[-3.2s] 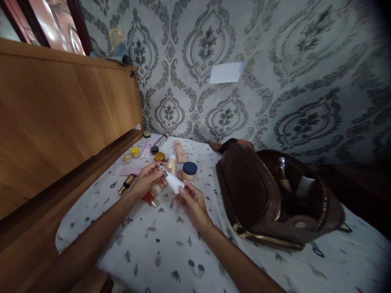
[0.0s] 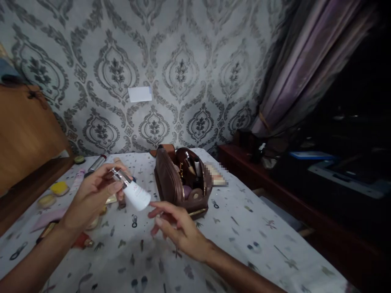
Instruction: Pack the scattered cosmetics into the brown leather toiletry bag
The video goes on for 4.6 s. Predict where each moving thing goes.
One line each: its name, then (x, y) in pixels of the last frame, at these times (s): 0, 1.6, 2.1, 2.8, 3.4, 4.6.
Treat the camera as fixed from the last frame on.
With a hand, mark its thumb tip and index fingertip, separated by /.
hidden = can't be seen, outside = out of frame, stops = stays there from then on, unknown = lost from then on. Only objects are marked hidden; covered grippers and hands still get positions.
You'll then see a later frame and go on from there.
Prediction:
white bottle with clear silver cap: (133, 191) (197, 175) (192, 185) (189, 189) (190, 183) hidden
left hand: (124, 179)/(124, 170) (196, 173)/(195, 170) (191, 187)/(192, 186) (188, 190)/(186, 186) (184, 190)/(189, 169) (144, 237)/(148, 237)
right hand: (156, 218)/(148, 204) (207, 220)/(200, 202) (212, 222)/(199, 205) (212, 215)/(199, 202) (202, 196)/(195, 184) unknown

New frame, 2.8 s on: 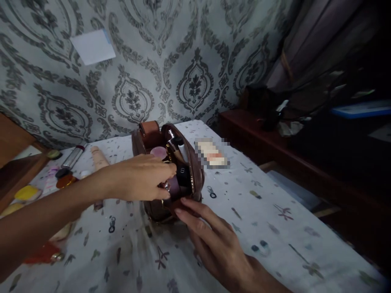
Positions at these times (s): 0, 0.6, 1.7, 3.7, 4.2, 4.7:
left hand: (164, 190)/(161, 185) (148, 202)/(156, 165) (109, 257)/(115, 255) (74, 226)/(80, 223) (69, 225)/(76, 216) (55, 222)/(64, 217)
right hand: (198, 224)/(176, 211) (174, 210)/(164, 191) unknown

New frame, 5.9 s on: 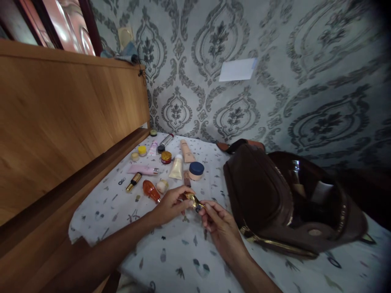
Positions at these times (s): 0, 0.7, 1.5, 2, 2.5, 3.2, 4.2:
small shiny gold bottle: (194, 201) (179, 180) (190, 176) (287, 158) (310, 175) (309, 192) (304, 160)
left hand: (194, 201)/(196, 197) (180, 182)/(179, 177) (197, 177)/(188, 172) (313, 164)/(309, 158) (330, 178)/(328, 173) (327, 194)/(322, 184) (318, 164)/(319, 160)
right hand: (204, 203)/(201, 203) (184, 196)/(183, 197) (183, 207)/(180, 205) (183, 208)/(180, 205) (186, 210)/(182, 206) (184, 211)/(182, 211) (184, 210)/(180, 207)

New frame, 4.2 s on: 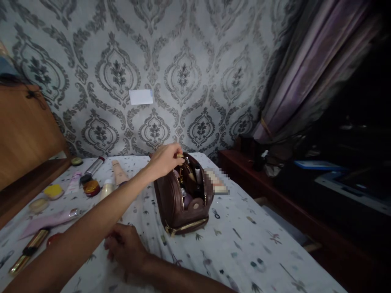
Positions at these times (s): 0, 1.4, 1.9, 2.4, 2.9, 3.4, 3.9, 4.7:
small shiny gold bottle: (182, 158) (191, 176) stops
dark brown and gold cosmetic tube: (29, 251) (29, 251) (29, 251) (29, 251) (29, 251) (29, 251) (29, 251) (44, 238)
left hand: (182, 160)/(183, 157) (178, 161)/(181, 159) (155, 207)/(160, 210) (124, 201)/(129, 201) (114, 210)/(118, 197) (111, 203)/(113, 200) (72, 200)/(77, 197) (34, 245)/(44, 230)

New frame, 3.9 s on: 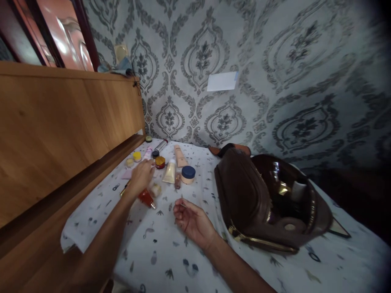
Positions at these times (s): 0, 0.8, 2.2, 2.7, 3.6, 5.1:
dark brown and gold cosmetic tube: (123, 191) (134, 186) (182, 193) (178, 195) (175, 193) (177, 192)
left hand: (153, 168)/(154, 167) (133, 187)/(136, 181) (180, 188)/(180, 184) (172, 184)/(172, 188) (170, 181)/(162, 189) (173, 190)/(175, 183)
right hand: (182, 200)/(178, 204) (182, 201)/(178, 205) (193, 192)/(188, 196) (186, 197)/(184, 195) (183, 198)/(182, 193) (185, 196)/(183, 195)

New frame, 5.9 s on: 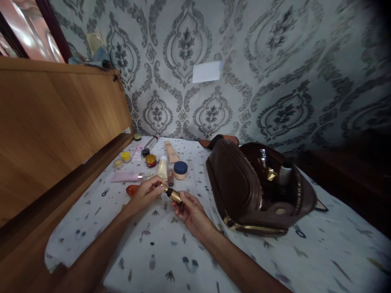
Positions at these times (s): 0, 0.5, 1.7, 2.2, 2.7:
left hand: (165, 186)/(166, 187) (164, 186)/(166, 187) (265, 164)/(265, 163) (266, 176)/(264, 171) (268, 176)/(268, 173)
right hand: (180, 191)/(176, 195) (182, 191)/(176, 196) (233, 240)/(224, 238) unknown

